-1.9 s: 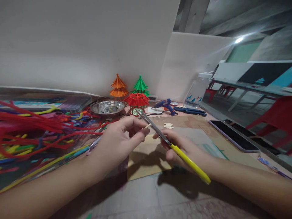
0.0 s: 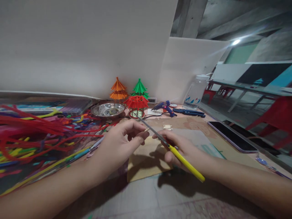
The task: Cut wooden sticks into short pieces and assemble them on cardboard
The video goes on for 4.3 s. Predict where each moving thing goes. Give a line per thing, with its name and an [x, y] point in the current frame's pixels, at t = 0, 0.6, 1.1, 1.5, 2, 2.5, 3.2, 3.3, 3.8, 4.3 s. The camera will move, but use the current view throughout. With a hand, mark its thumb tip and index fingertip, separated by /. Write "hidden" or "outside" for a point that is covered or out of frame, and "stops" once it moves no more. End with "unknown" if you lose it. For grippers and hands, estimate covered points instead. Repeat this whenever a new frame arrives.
scissors with yellow and red handles: [169, 147] [172, 143] [194, 114] [201, 116] [190, 120] [192, 123] stops
short wooden stick: [146, 130] [146, 129] [141, 124] [144, 129] [149, 137] [153, 144] [161, 147] [158, 150] [155, 156] hidden
yellow square sheet: [148, 158] [148, 158] [148, 158] [148, 158] [148, 158] [148, 158] [150, 156] [148, 153] [145, 150] [145, 150]
left hand: [147, 133]/[145, 136] [146, 132]/[145, 134] [144, 126]/[144, 123] [145, 131]/[144, 136] [147, 132]/[147, 134] [152, 140]/[151, 144] [151, 160]/[155, 149] [148, 158]/[152, 147] [150, 161]/[148, 152] [149, 161]/[148, 152]
right hand: [158, 161]/[152, 143] [161, 155]/[154, 138] [180, 115]/[180, 110] [195, 116]/[201, 113] [190, 119]/[191, 117] [161, 155]/[150, 153] [160, 142]/[159, 146] [158, 146]/[158, 149] [154, 151]/[156, 154] [155, 151]/[156, 155]

